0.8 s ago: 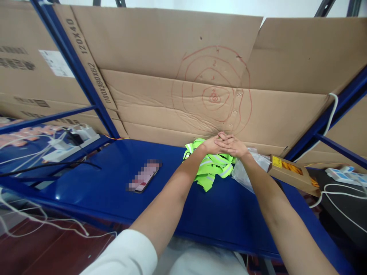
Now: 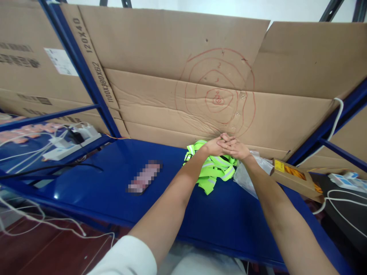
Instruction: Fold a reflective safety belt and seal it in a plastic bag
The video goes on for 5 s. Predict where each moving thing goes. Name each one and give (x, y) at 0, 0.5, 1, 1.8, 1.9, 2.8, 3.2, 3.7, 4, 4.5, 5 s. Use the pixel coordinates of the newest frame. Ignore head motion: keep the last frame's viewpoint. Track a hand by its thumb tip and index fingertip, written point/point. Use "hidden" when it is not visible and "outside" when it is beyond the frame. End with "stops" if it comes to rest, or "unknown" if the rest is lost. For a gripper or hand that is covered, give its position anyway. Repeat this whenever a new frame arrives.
neon green reflective safety belt: (210, 177) (210, 177) (210, 177) (210, 177) (210, 177) (228, 181) (216, 187) (207, 177) (207, 172) (211, 172) (215, 174)
left hand: (226, 153)/(237, 154) (226, 157)/(239, 147) (210, 173)/(209, 158) (210, 183)/(212, 166) (212, 191)/(214, 170) (209, 203)/(215, 176) (212, 190)/(211, 180) (200, 170)/(198, 169) (207, 184)/(201, 162) (209, 187)/(208, 173) (200, 183)/(200, 162)
right hand: (226, 150)/(218, 144) (225, 155)/(222, 141) (239, 165)/(246, 157) (229, 174)/(227, 173) (225, 177)/(222, 172) (228, 176)/(231, 172) (221, 181)/(221, 170) (206, 216)/(199, 203) (212, 192)/(211, 176) (214, 191)/(214, 175) (224, 178)/(225, 173)

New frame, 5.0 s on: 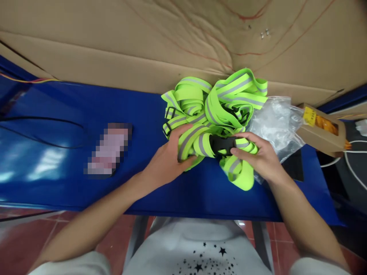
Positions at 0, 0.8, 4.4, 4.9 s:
neon green reflective safety belt: (218, 150) (229, 163) hidden hidden
left hand: (193, 155)/(190, 125) (219, 153)/(213, 145) unknown
right hand: (231, 150)/(232, 139) (224, 159)/(223, 138) unknown

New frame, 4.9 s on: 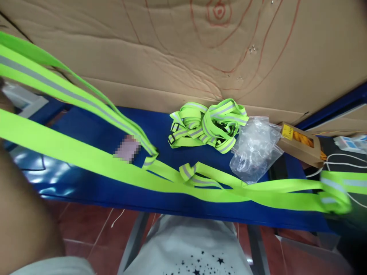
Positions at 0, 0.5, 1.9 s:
neon green reflective safety belt: hidden (200, 172) (209, 168)

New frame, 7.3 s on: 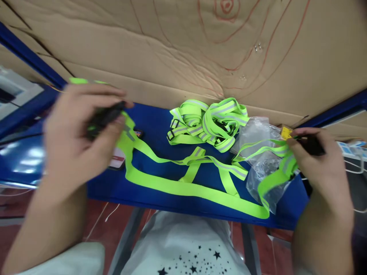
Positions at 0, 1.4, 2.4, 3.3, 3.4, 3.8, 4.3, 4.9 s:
neon green reflective safety belt: (201, 174) (196, 166) (190, 163) (213, 150) (215, 148) (216, 166) (218, 148) (209, 143)
left hand: (130, 118)/(131, 108) (195, 169)/(212, 159) (201, 158)/(219, 151) (219, 149)/(227, 70) (218, 151)/(236, 80) (215, 152)/(246, 104) (238, 137)/(239, 130) (231, 131)/(228, 118)
right hand: (286, 140)/(291, 131) (213, 161)/(211, 155) (209, 159)/(203, 138) (253, 139)/(244, 88) (264, 138)/(249, 83) (269, 115)/(273, 82) (246, 130)/(244, 106) (226, 142)/(227, 107)

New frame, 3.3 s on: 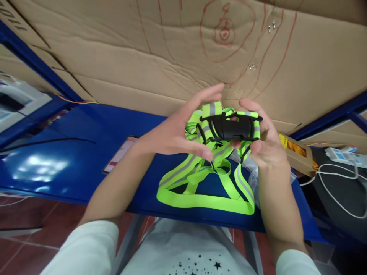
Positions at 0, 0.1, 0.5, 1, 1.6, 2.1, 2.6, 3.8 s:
neon green reflective safety belt: (215, 157) (216, 155) (218, 171) (219, 155) (211, 150) (219, 149) (211, 155) (219, 145)
left hand: (221, 156)/(225, 90) (220, 158)/(233, 97) (218, 159)/(242, 116) (236, 145)/(237, 138) (230, 140)/(227, 128) (234, 152)/(244, 149) (225, 135)/(229, 131) unknown
right hand: (249, 147)/(240, 103) (258, 147)/(244, 99) (261, 127)/(263, 100) (243, 140)/(241, 118) (226, 150)/(226, 120) (236, 136)/(246, 112) (239, 146)/(227, 120) (240, 133)/(237, 131)

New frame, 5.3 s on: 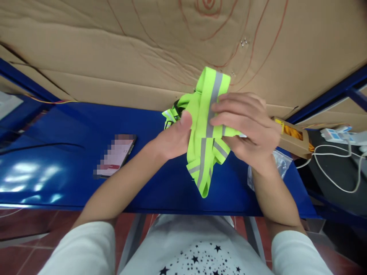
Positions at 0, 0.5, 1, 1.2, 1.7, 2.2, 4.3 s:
neon green reflective safety belt: (209, 128) (202, 130) (208, 134) (210, 133) (206, 132) (203, 123) (204, 113)
right hand: (227, 126)/(208, 124) (226, 116)/(225, 91) (214, 129)/(213, 105) (212, 127)/(215, 110) (222, 119)/(208, 109) (219, 116)/(220, 91) (216, 116)/(208, 92)

